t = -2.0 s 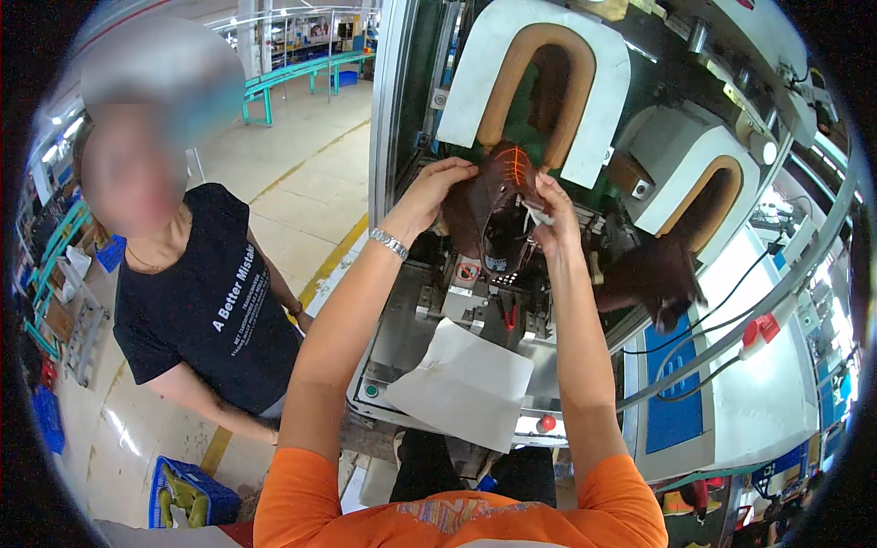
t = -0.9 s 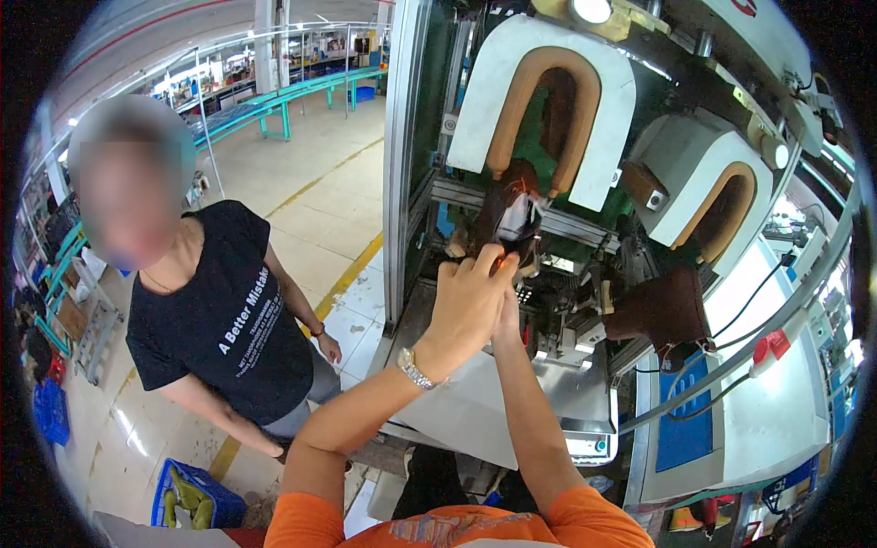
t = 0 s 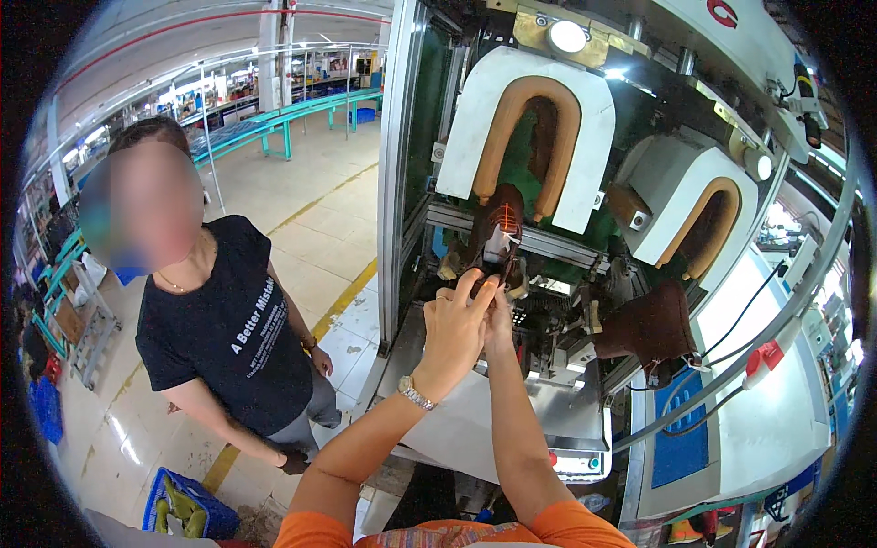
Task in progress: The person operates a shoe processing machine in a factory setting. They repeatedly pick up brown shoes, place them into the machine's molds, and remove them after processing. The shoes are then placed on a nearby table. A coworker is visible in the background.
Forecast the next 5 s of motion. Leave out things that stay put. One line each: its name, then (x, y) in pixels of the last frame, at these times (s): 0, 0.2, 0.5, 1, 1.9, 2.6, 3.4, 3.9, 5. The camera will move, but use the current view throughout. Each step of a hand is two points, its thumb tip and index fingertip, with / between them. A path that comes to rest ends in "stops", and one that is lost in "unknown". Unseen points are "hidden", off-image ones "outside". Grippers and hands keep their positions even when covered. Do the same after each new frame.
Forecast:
left hand: (474, 317)/(490, 281) (473, 316)/(488, 282) (471, 320)/(487, 286) (486, 319)/(494, 290) (359, 414)/(354, 409) (361, 414)/(352, 408) (381, 420)/(356, 405) (385, 422)/(357, 405) (364, 409)/(357, 407)
right hand: (499, 286)/(488, 285) (499, 290)/(490, 286) (494, 294)/(487, 286) (495, 311)/(490, 301) (498, 228)/(498, 223) (495, 418)/(485, 381) (507, 490)/(499, 473) (498, 488)/(489, 471) (503, 481)/(496, 468)

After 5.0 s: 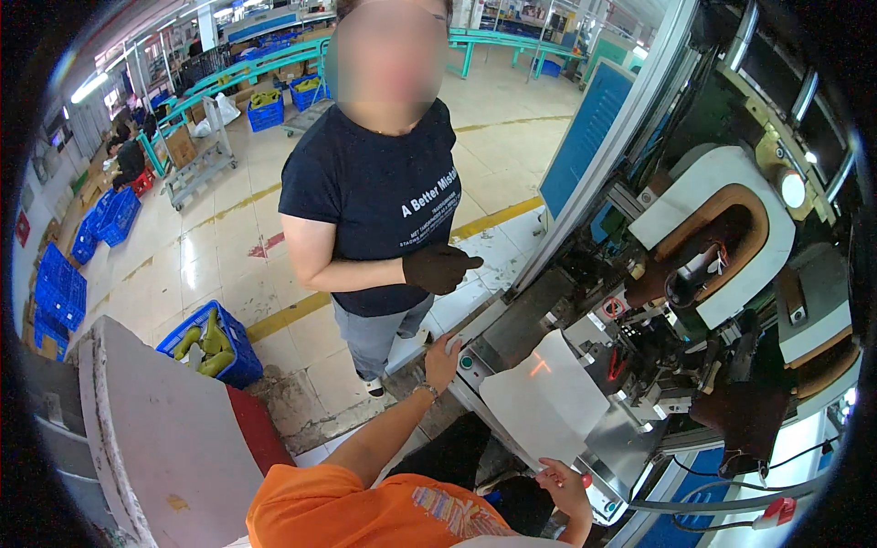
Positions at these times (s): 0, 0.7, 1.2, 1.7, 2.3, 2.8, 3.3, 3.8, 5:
brown leather boot upper: (743, 415) (743, 415) (743, 415) (743, 415) (743, 415) (743, 415) (743, 415) (743, 415) (654, 536)
left hand: (458, 342)/(452, 336) (457, 340)/(452, 334) (454, 339)/(451, 334) (450, 338)/(451, 335) (452, 336)/(453, 333) (451, 337)/(453, 335) (450, 337)/(451, 336) (438, 343)/(432, 327) (528, 376)/(540, 363)
right hand: (541, 478)/(542, 462) (563, 475)/(559, 479) (568, 478)/(563, 481) (569, 481)/(566, 481) (637, 517)/(634, 515) (760, 517)/(773, 512) (785, 455)/(796, 449) (789, 493)/(797, 481) outside/(743, 539)

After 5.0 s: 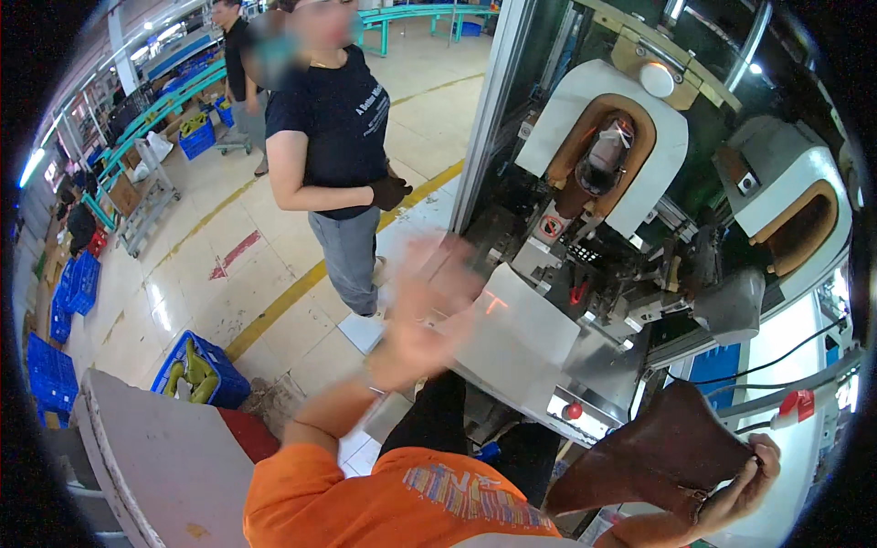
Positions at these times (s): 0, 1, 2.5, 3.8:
brown leather boot upper: (655, 455) (577, 443) (527, 379) (524, 389)
left hand: (456, 302)/(460, 283) (336, 324)/(330, 309) (517, 371)/(528, 366) (504, 367)/(528, 373)
right hand: (760, 455)/(765, 442) (660, 444)/(664, 437) (542, 423)/(550, 391) (531, 416)/(533, 399)

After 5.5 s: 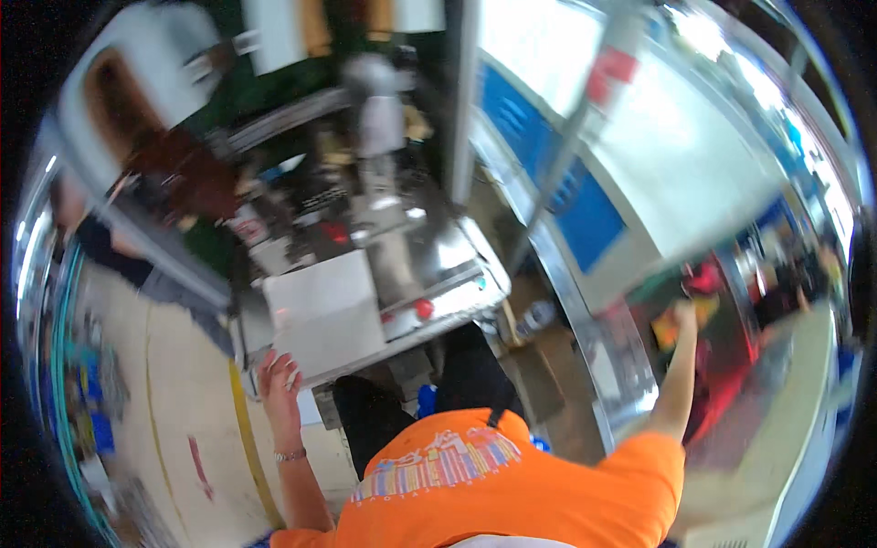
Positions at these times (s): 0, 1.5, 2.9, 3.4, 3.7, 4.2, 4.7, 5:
brown leather boot upper: (178, 175) (163, 194) (560, 375) (668, 290) (671, 278) hidden hidden hidden
brown leather boot upper: hidden hidden (690, 351) (690, 351) (690, 351) (687, 363) (603, 346) (402, 314)
left hand: (280, 369)/(271, 353) (262, 394)/(256, 382) (530, 348)/(545, 362) (441, 353)/(451, 352) (413, 380)/(419, 376) (438, 378)/(440, 372) (525, 357)/(552, 356) (424, 313)/(440, 291)
right hand: (661, 306)/(663, 313) (111, 177)/(103, 173) (592, 397)/(592, 374) (649, 317)/(660, 317) (636, 347)/(643, 346) (688, 338)/(680, 343) (647, 430)/(621, 385) (534, 406)/(499, 379)

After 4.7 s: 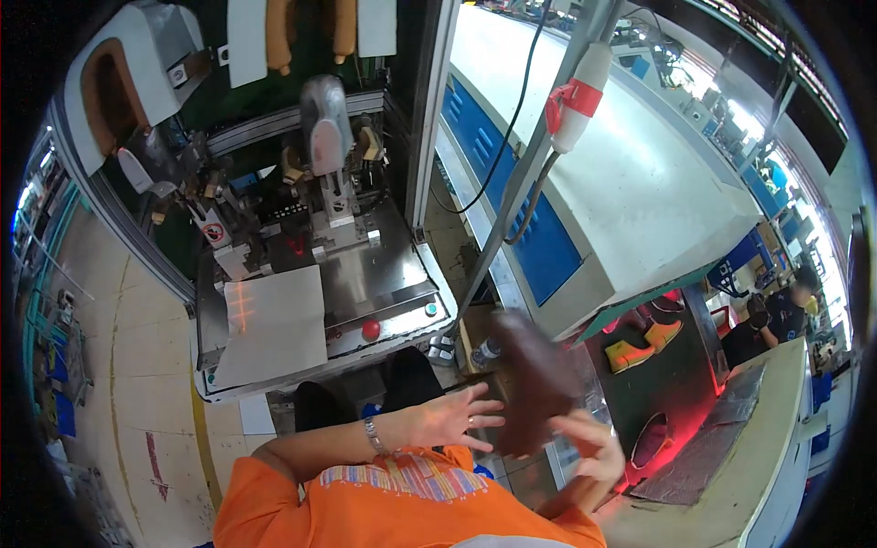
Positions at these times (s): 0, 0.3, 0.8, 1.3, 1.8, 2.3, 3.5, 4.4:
brown leather boot upper: (534, 381) (315, 321) (304, 299) (328, 130) (339, 144) (311, 137) (320, 123) (347, 136)
left hand: (463, 385)/(495, 387) (365, 328)/(385, 310) (308, 321)/(314, 244) (288, 105)/(305, 105) (319, 169)/(327, 184) (369, 236)/(354, 175) (343, 251)/(353, 200) (358, 294)/(360, 249)
right hand: (585, 471)/(562, 423) (464, 434)/(432, 402) (393, 237)/(383, 236) (381, 82)/(379, 80) (393, 147)/(370, 152) (372, 202)/(360, 189) (370, 192)/(359, 186) (376, 196)/(371, 191)

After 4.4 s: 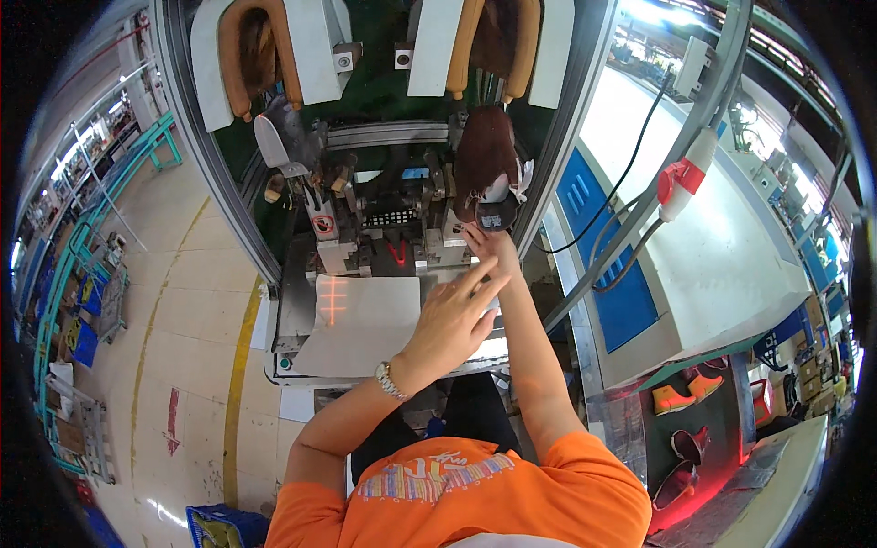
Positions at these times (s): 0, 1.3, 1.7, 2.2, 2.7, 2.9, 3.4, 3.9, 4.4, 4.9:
brown leather boot upper: (486, 167) (485, 140) stops
brown leather boot upper: (674, 486) (674, 486) (674, 486) (671, 484) (591, 441) (571, 421) (583, 424) (587, 419) (478, 394) (374, 351)
left hand: (484, 315)/(497, 275) (439, 429)/(449, 414) (444, 413)/(454, 399) (479, 412)/(490, 405) (596, 406)/(594, 425) (594, 395)/(594, 408) (602, 394)/(608, 399) (586, 380)/(594, 386) (484, 351)/(466, 361) (317, 324)/(328, 313)
right hand: (487, 223)/(481, 218) (628, 434)/(636, 432) (687, 430)/(688, 432) (679, 491)/(679, 490) (560, 485)/(578, 472) (526, 496)/(541, 486) (589, 474)/(598, 464) (618, 389)/(603, 375) (494, 351)/(483, 346) (389, 272)/(370, 272)

